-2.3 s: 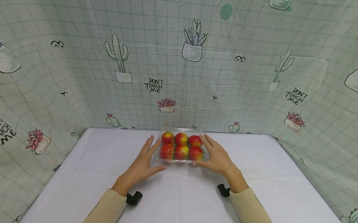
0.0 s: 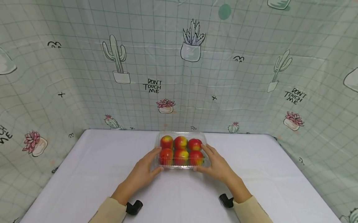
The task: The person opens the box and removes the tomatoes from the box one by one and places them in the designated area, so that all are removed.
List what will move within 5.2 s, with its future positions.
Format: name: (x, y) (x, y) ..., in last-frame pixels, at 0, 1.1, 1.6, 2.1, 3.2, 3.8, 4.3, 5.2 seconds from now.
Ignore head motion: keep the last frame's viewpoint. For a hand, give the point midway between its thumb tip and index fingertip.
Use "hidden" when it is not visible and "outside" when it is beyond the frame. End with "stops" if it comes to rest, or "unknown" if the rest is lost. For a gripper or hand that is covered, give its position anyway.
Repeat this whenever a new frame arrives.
clear plastic clamshell box of tomatoes: (181, 152) (181, 161) (181, 164) stops
left hand: (164, 158) (163, 169) (163, 173) (162, 173) (158, 172) stops
right hand: (198, 155) (200, 165) (201, 169) (201, 169) (180, 171) (165, 173) (160, 173) (159, 172)

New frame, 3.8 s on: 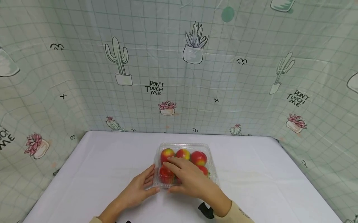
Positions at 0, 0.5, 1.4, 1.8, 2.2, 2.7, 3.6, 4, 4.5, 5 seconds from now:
left hand: (159, 174) (159, 174) (159, 175) (159, 174) (159, 174) (159, 174) (159, 174) (158, 174) (160, 174) (172, 176)
right hand: (167, 176) (162, 175) (161, 175) (161, 174) (161, 175) (161, 175) (161, 175) (163, 175) (169, 174) (184, 175)

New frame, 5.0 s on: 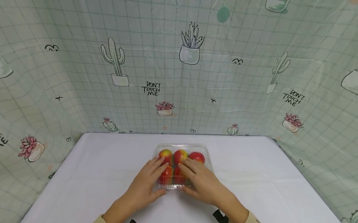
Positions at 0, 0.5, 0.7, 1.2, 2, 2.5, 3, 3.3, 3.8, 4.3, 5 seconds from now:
left hand: (169, 177) (178, 177) (180, 177) (188, 177) (201, 175) (205, 175) (207, 172) (209, 173) (208, 173) (209, 172) (212, 172)
right hand: (182, 176) (196, 176) (199, 176) (204, 174) (208, 173) (208, 173) (209, 174) stops

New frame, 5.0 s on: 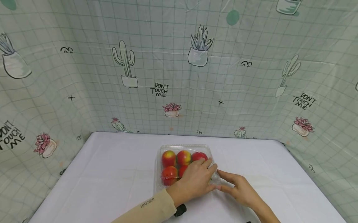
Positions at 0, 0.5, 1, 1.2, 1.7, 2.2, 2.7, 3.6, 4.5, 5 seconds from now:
left hand: (218, 175) (217, 174) (218, 175) (217, 174) (216, 173) (217, 173) (216, 175) (207, 176) (181, 175) (173, 175)

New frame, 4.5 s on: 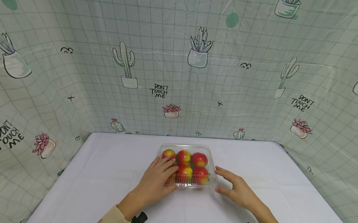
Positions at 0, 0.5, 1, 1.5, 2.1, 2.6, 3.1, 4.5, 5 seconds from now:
clear plastic clamshell box of tomatoes: (185, 168) (184, 168) (184, 168) (184, 168) (184, 168) (185, 170) (185, 171) (185, 178) (186, 178)
left hand: (180, 176) (172, 176) (167, 173) (167, 172) (166, 172) (167, 175) (167, 177) (166, 180) (165, 166)
right hand: (215, 178) (215, 174) (212, 174) (211, 173) (211, 174) (213, 176) (214, 178) (216, 182) (218, 170)

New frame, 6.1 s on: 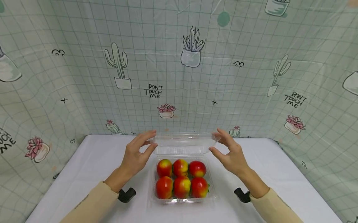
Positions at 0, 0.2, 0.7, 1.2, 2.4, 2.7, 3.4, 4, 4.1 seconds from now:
clear plastic clamshell box of tomatoes: (182, 171) (182, 170) (182, 169) (181, 168) (181, 172) (181, 173) (181, 176) (181, 180) (181, 180)
left hand: (158, 140) (159, 139) (157, 136) (157, 134) (159, 137) (159, 140) (159, 147) (160, 151) (161, 152)
right hand: (214, 140) (214, 140) (213, 137) (213, 134) (206, 135) (205, 137) (202, 141) (202, 149) (202, 149)

